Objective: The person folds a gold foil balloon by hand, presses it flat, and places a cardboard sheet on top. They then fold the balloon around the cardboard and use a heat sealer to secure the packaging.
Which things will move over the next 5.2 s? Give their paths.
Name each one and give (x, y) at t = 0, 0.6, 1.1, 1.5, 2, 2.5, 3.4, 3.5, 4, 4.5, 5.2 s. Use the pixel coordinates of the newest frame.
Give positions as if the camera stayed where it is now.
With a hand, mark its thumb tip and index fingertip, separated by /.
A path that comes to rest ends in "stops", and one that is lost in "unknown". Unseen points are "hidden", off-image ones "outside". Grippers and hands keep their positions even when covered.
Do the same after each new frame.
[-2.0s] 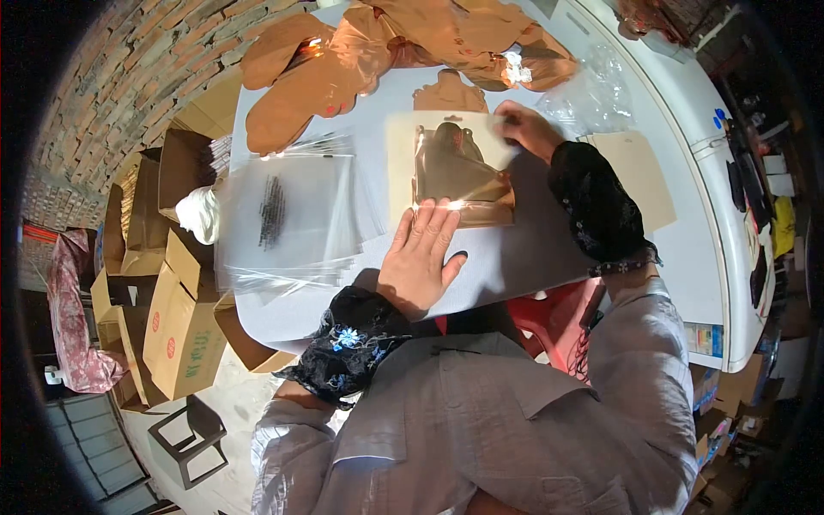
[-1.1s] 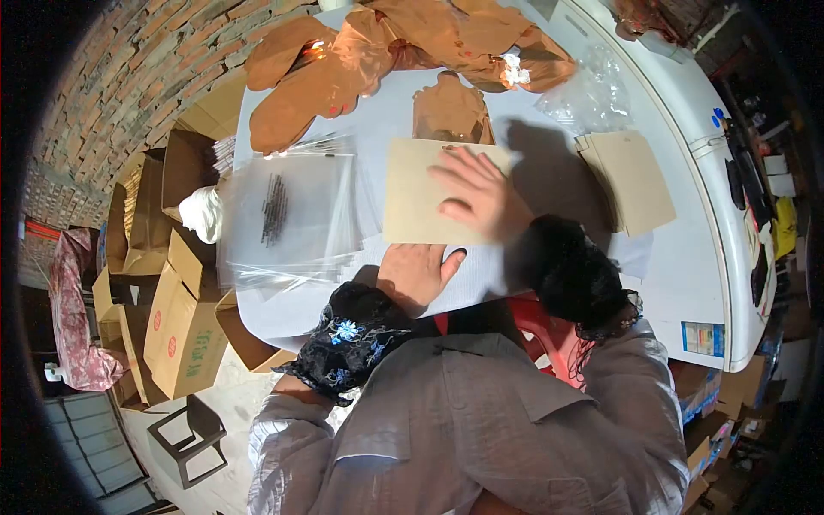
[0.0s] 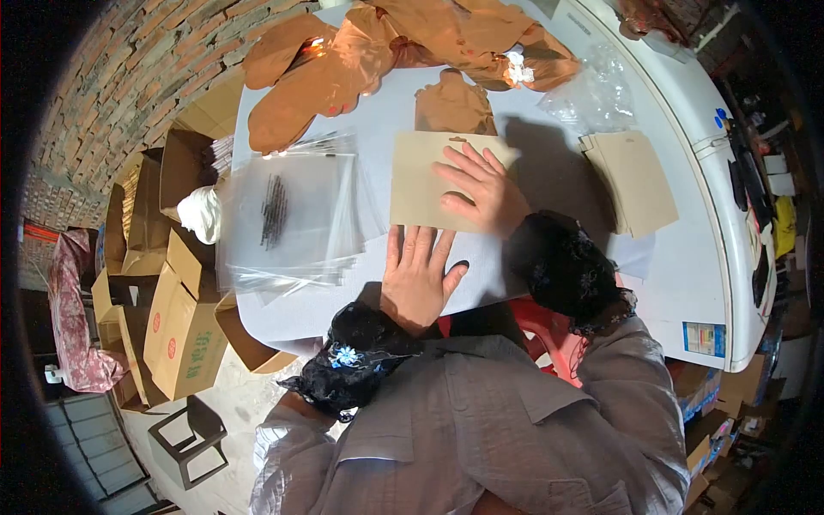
gold foil balloon: (455, 108) (455, 108) (455, 108) (455, 108) (455, 108) (458, 111) (462, 99) (462, 102) (476, 177) (475, 181) (475, 184)
beige cardboard sheet: (453, 180) (451, 185) (452, 195) (453, 196) (438, 237) stops
left hand: (464, 268)/(450, 223) (459, 271)/(438, 228) (459, 273)/(436, 236) (459, 274)/(436, 236) (404, 228)/(395, 219) (433, 108)/(418, 107) (445, 107)/(449, 96) (444, 116)/(447, 105) (438, 196)/(467, 183) (446, 216)/(469, 182) (467, 164)/(473, 154)
right hand: (448, 201)/(441, 167) (450, 205)/(439, 170) (451, 217)/(440, 181) (450, 219)/(440, 182) (451, 219)/(440, 182) (451, 220)/(442, 181) (451, 221)/(441, 181) (450, 220)/(440, 181) (454, 220)/(450, 188) stops

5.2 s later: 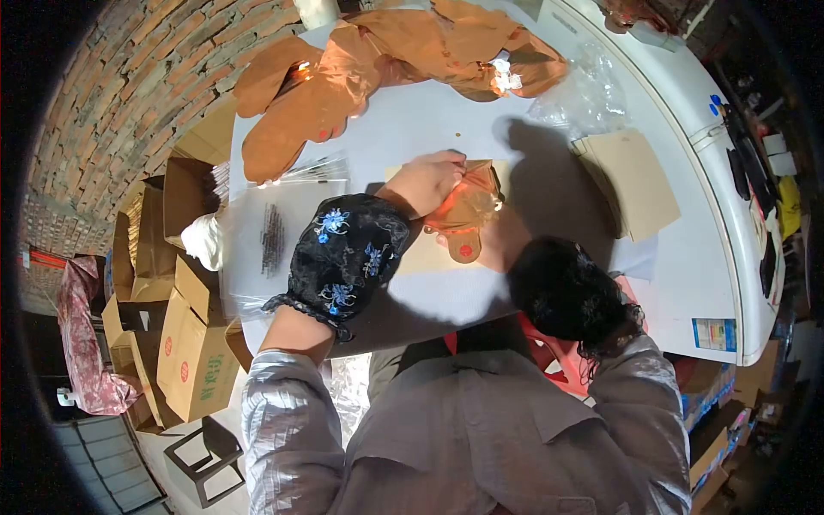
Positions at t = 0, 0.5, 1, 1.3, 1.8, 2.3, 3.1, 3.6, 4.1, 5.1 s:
gold foil balloon: (466, 202) (464, 206) (462, 209) (456, 210) (461, 206) (464, 207) (469, 212) (473, 211) (473, 209) (452, 211)
beige cardboard sheet: (431, 251) (431, 251) (431, 251) (431, 251) (431, 251) (431, 251) (564, 300) (640, 160) (641, 190) (636, 191)
left hand: (458, 181)/(464, 169) (470, 215)/(478, 188) (467, 220)/(481, 189) (465, 221)/(473, 180) (463, 221)/(473, 180) (466, 219)/(474, 179) (467, 218)/(473, 179) (468, 220)/(464, 183) (470, 220)/(452, 194) (446, 258)/(433, 230)
right hand: (447, 243)/(446, 211) (457, 267)/(451, 251) (484, 241)/(490, 205) (482, 245)/(487, 206) (482, 235)/(490, 192) (509, 227)/(518, 188) (621, 308)/(620, 288) (669, 212)/(667, 206) (671, 244)/(670, 238) (480, 254)/(482, 245)

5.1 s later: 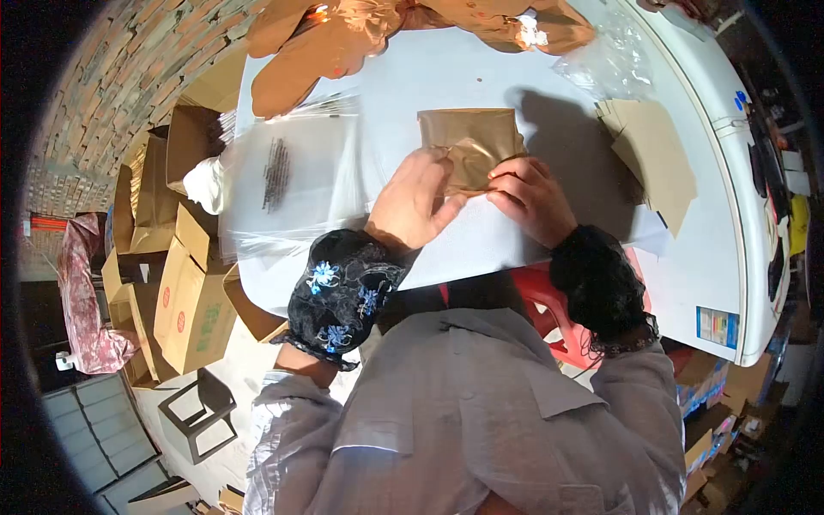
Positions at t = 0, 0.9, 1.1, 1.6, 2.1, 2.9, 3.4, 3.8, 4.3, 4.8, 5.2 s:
gold foil balloon: (470, 149) (469, 147) (469, 146) (476, 149) (476, 149) (476, 150) (477, 146) (478, 144) (488, 97) (498, 143) (502, 144)
left hand: (460, 197)/(448, 167) (466, 200)/(464, 181) (469, 213)/(470, 184) (466, 216)/(474, 180) (465, 215)/(476, 180) (464, 215)/(473, 183) (460, 202)/(471, 177) (454, 190)/(450, 179) (416, 82)/(408, 52) (434, 131)/(437, 120) (438, 140)/(440, 124)
right hand: (495, 198)/(499, 188) (486, 188)/(503, 183) (495, 183)/(502, 177) (539, 157)/(531, 142) (520, 144)/(523, 151) (527, 137)/(533, 129) (496, 202)/(500, 197) (497, 190)/(501, 190) (527, 121)/(524, 117) (535, 156)/(525, 153) (530, 154)/(525, 147)

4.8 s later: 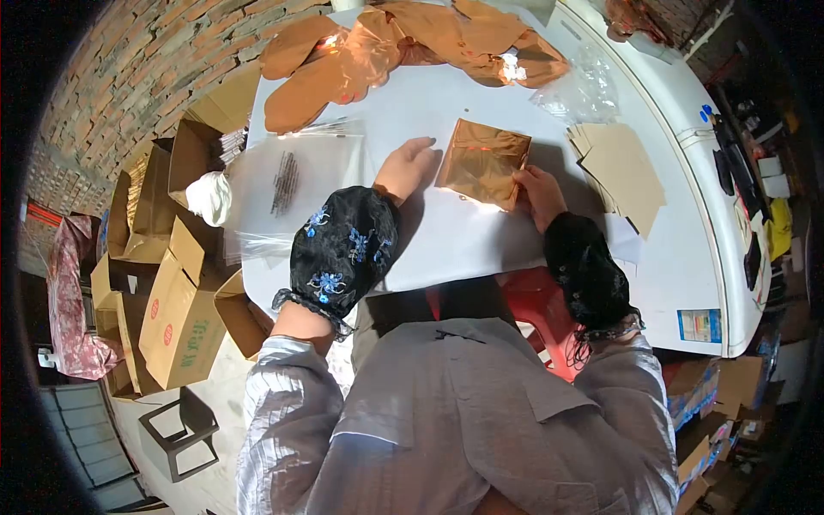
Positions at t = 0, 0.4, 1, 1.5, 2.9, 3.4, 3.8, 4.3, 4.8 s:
gold foil balloon: (483, 164) (486, 165) (467, 165) (462, 166) (471, 142) (461, 137) (458, 124) stops
left hand: (428, 152)/(431, 144) (432, 160)/(433, 148) (393, 148)/(400, 145) (434, 237)/(438, 211) (444, 200)/(446, 191) (440, 195)/(445, 178) (446, 177)/(443, 144) (434, 174)/(409, 130) (423, 174)/(386, 127)
right hand: (514, 174)/(506, 172) (510, 173)/(505, 167) (492, 196)/(489, 174) (491, 198)/(484, 183) (556, 204)/(560, 175) (495, 150)/(496, 148) (485, 134)/(486, 131) (461, 127)/(463, 102) (462, 116)/(462, 112)

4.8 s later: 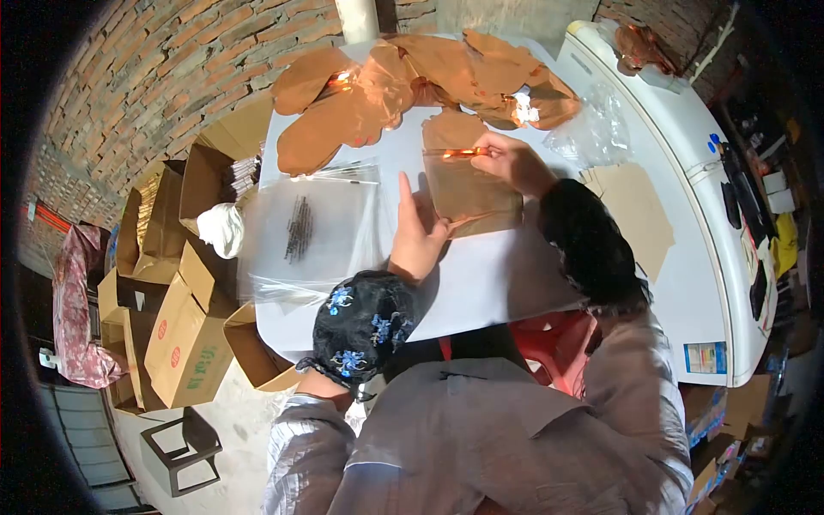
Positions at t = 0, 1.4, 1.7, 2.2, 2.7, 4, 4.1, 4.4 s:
gold foil balloon: (470, 180) (487, 222) (495, 221) stops
left hand: (437, 226)/(400, 178) (447, 253)/(450, 215) (455, 250)/(458, 226) (455, 251)/(457, 227) (456, 273)/(454, 239) (460, 195)/(467, 166) (460, 185)/(467, 160) (452, 179)/(459, 153)
right hand: (476, 166)/(476, 162) (564, 234)/(562, 228) (588, 252)/(578, 246) (544, 269)/(547, 263) (479, 221)/(480, 215) (499, 239)/(506, 217) stops

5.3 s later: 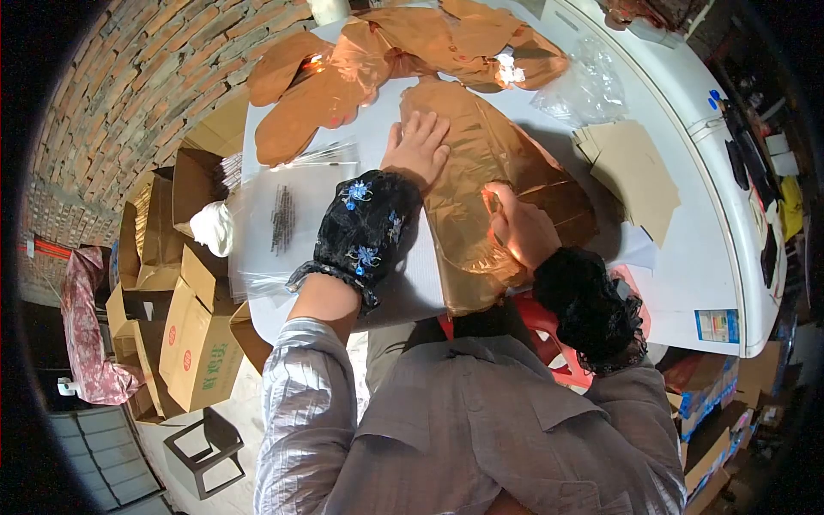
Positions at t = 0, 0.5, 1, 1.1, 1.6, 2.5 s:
gold foil balloon: (483, 187) (479, 187) (479, 188) (479, 188) (477, 189) (459, 187)
left hand: (444, 150)/(444, 121) (429, 152)/(421, 124) (428, 150)/(431, 124) (423, 148)/(425, 129) (412, 130)/(412, 118) (403, 113)/(389, 100)
right hand: (497, 214)/(494, 190) (487, 204)/(489, 190) (484, 211)/(484, 184) (487, 216)/(486, 185) (493, 229)/(492, 194) (463, 126)/(471, 120)

